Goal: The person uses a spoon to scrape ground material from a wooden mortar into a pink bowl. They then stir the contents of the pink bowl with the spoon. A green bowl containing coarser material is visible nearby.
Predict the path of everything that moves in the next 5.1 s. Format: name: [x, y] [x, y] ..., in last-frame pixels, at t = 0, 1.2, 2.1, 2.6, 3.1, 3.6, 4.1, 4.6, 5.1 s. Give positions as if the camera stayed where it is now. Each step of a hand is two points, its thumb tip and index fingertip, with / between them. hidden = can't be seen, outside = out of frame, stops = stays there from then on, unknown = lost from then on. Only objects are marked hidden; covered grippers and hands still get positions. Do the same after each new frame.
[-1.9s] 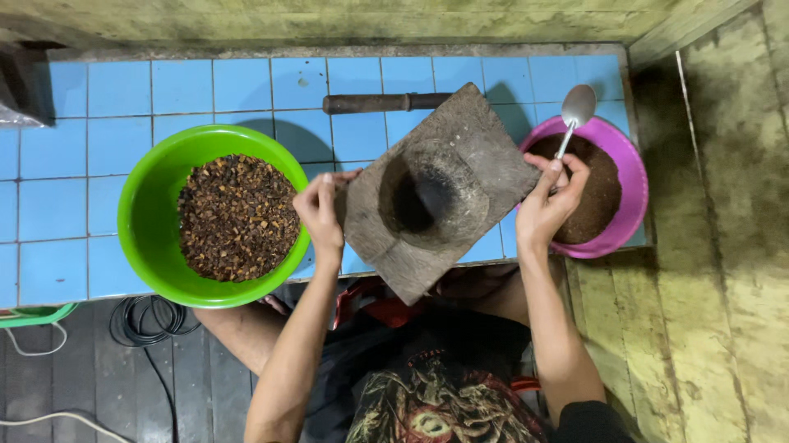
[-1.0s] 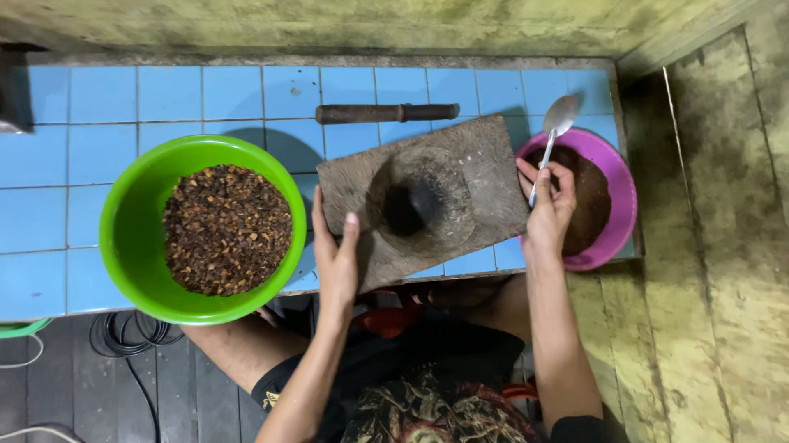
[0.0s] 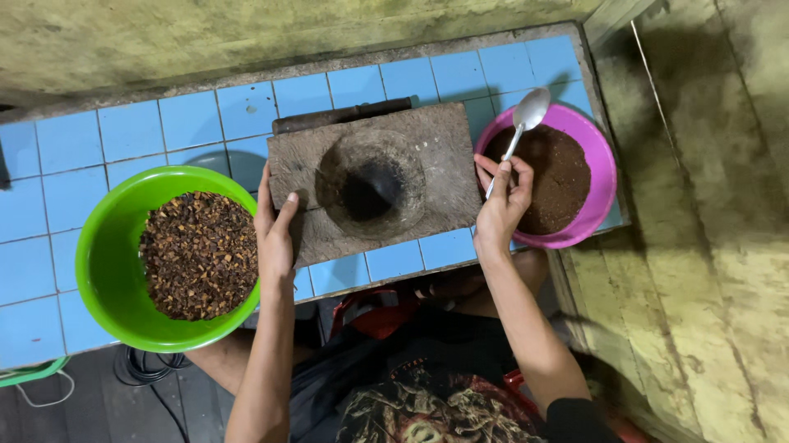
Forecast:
metal spoon: [515, 138] [582, 193] [579, 203] [559, 213] [562, 213] [564, 229] [559, 199] [569, 226] [544, 227]
pink plastic bowl: [545, 175] [550, 166] [545, 188] [551, 181] [553, 185] [552, 186] [547, 192] [550, 189] [520, 190]
left hand: [296, 194]/[268, 161] [520, 210]/[480, 209] [493, 234]/[473, 229] [500, 224]/[480, 222] [494, 229]/[472, 226] [503, 222]/[492, 245] [489, 220]/[485, 237] [491, 222]/[482, 230] [320, 307]/[296, 295]
right hand: [508, 165]/[506, 157] [606, 199]/[609, 193] [597, 214]/[602, 212] [577, 223]/[580, 222] [568, 221]/[570, 220] [563, 238]/[565, 233] [572, 206]/[574, 204] [582, 234]/[587, 231] [526, 233]/[549, 211]

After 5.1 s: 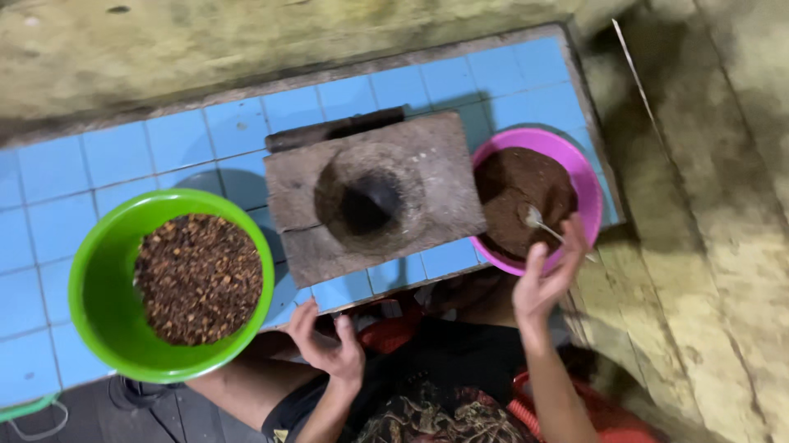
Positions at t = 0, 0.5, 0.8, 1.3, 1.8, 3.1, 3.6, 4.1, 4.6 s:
wooden block mortar: [374, 198] [394, 198] [389, 188] [365, 138] [359, 126] stops
metal spoon: [557, 235] [557, 235] [557, 235] [557, 235] [557, 235] [557, 235] [426, 292] [400, 287] [408, 264]
pink plastic bowl: [533, 201] [533, 201] [533, 201] [533, 201] [533, 201] [422, 279] [388, 273] [384, 274] [376, 275]
left hand: [340, 320]/[315, 308] [356, 272]/[300, 251] [353, 262]/[301, 240] [328, 210]/[281, 194] [320, 192]/[277, 178] [353, 291]/[353, 287] [317, 291]/[323, 284] [318, 270]/[315, 263] [312, 266]/[316, 254]
right hand: [542, 244]/[565, 222] [461, 217]/[490, 200] [463, 210]/[491, 195] [435, 158]/[476, 155] [435, 161]/[470, 151] [490, 259]/[487, 239] [448, 297]/[454, 291] [429, 293]/[424, 292] [441, 273]/[434, 268]

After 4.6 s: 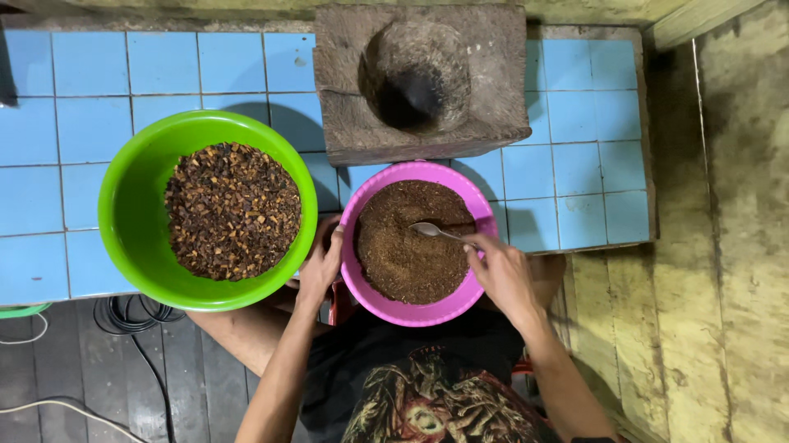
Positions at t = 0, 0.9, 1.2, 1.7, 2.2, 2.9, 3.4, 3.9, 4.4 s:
metal spoon: [454, 237] [455, 227] [443, 239] [410, 224] [403, 212] [440, 218] [445, 221] [474, 199] [474, 224]
right hand: [470, 253]/[462, 247] [469, 233]/[470, 231] [454, 252]/[451, 251] [433, 231]/[424, 228] [421, 217]/[410, 213] [460, 230]/[452, 225] [472, 237]/[464, 229] [489, 217]/[481, 209] [496, 239]/[488, 232]

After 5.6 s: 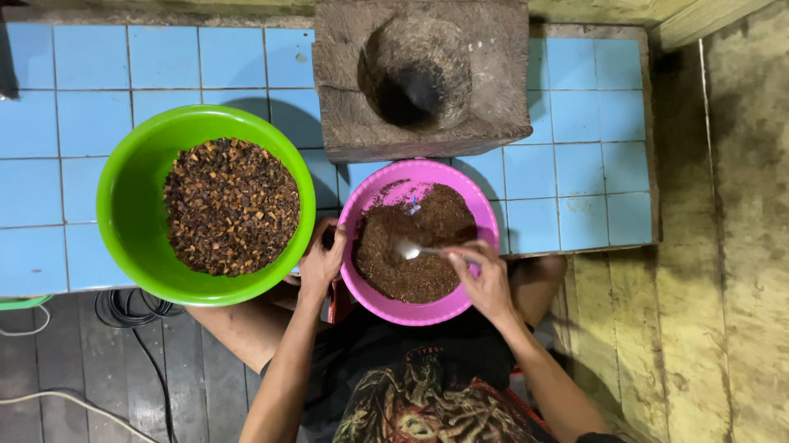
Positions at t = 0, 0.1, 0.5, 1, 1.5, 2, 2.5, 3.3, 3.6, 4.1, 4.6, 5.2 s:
metal spoon: [436, 251] [445, 238] [438, 238] [463, 235] [456, 277] [470, 225] [472, 210] [452, 255] [466, 236] [479, 232] [467, 209] [482, 199]
right hand: [452, 260]/[446, 256] [462, 245]/[455, 241] [455, 251]/[450, 244] [485, 247]/[478, 241] [464, 280]/[458, 276] [483, 241]/[475, 233] [489, 224]/[481, 217] [461, 254]/[452, 251] [473, 244]/[463, 236] [497, 248]/[488, 247] [487, 219]/[475, 213] [501, 215]/[492, 206]

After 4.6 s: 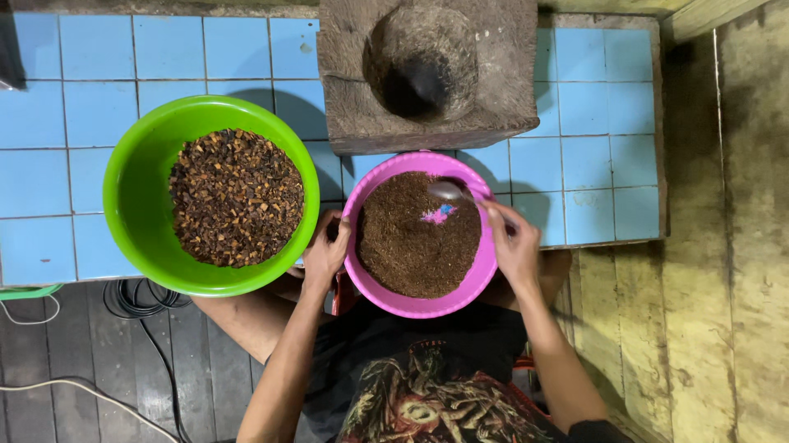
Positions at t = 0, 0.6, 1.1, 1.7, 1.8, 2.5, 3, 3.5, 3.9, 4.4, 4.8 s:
metal spoon: [471, 202] [487, 193] [495, 223] [448, 220] [434, 232] [499, 256] [455, 243] [457, 215] [477, 246] [467, 247] [468, 231]
left hand: [346, 216]/[343, 218] [347, 216]/[344, 220] [347, 216]/[343, 219] [345, 216]/[342, 218] [347, 216]/[343, 218] [346, 217]/[343, 219] [348, 216]/[345, 200] [350, 261]/[336, 236] [371, 213]/[362, 174] [350, 222]/[347, 185] [351, 234]/[346, 198]
right hand: [491, 213]/[479, 207] [505, 209]/[496, 200] [510, 230]/[504, 227] [465, 237]/[452, 229] [451, 249]/[441, 242] [512, 260]/[508, 259] [470, 246]/[460, 241] [475, 233]/[466, 226] [491, 260]/[485, 254] [481, 257]/[474, 258] [491, 236]/[483, 235]

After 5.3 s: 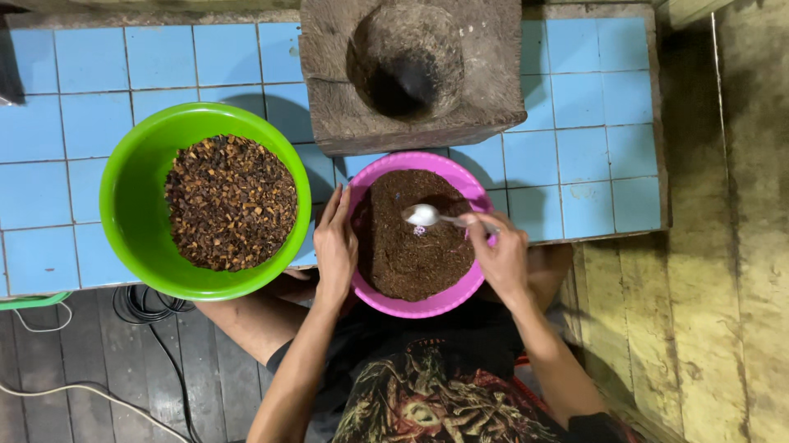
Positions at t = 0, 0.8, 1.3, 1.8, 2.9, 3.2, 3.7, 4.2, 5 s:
metal spoon: [451, 220] [460, 215] [446, 221] [442, 197] [414, 218] [410, 228] [435, 216] [450, 217] [449, 221]
left hand: [343, 215]/[350, 185] [362, 205]/[361, 184] [346, 236]/[340, 203] [348, 213]/[349, 188] [347, 220]/[349, 187] [352, 211]/[348, 187] [346, 216]/[346, 189] [371, 199]/[361, 172] [368, 210]/[354, 182]
right hand: [471, 221]/[462, 221] [471, 218]/[465, 215] [467, 229]/[461, 227] [459, 195]/[450, 197] [428, 218]/[427, 230] [421, 227]/[421, 239] [446, 212]/[445, 229] [464, 218]/[458, 232] [460, 224]/[457, 238]

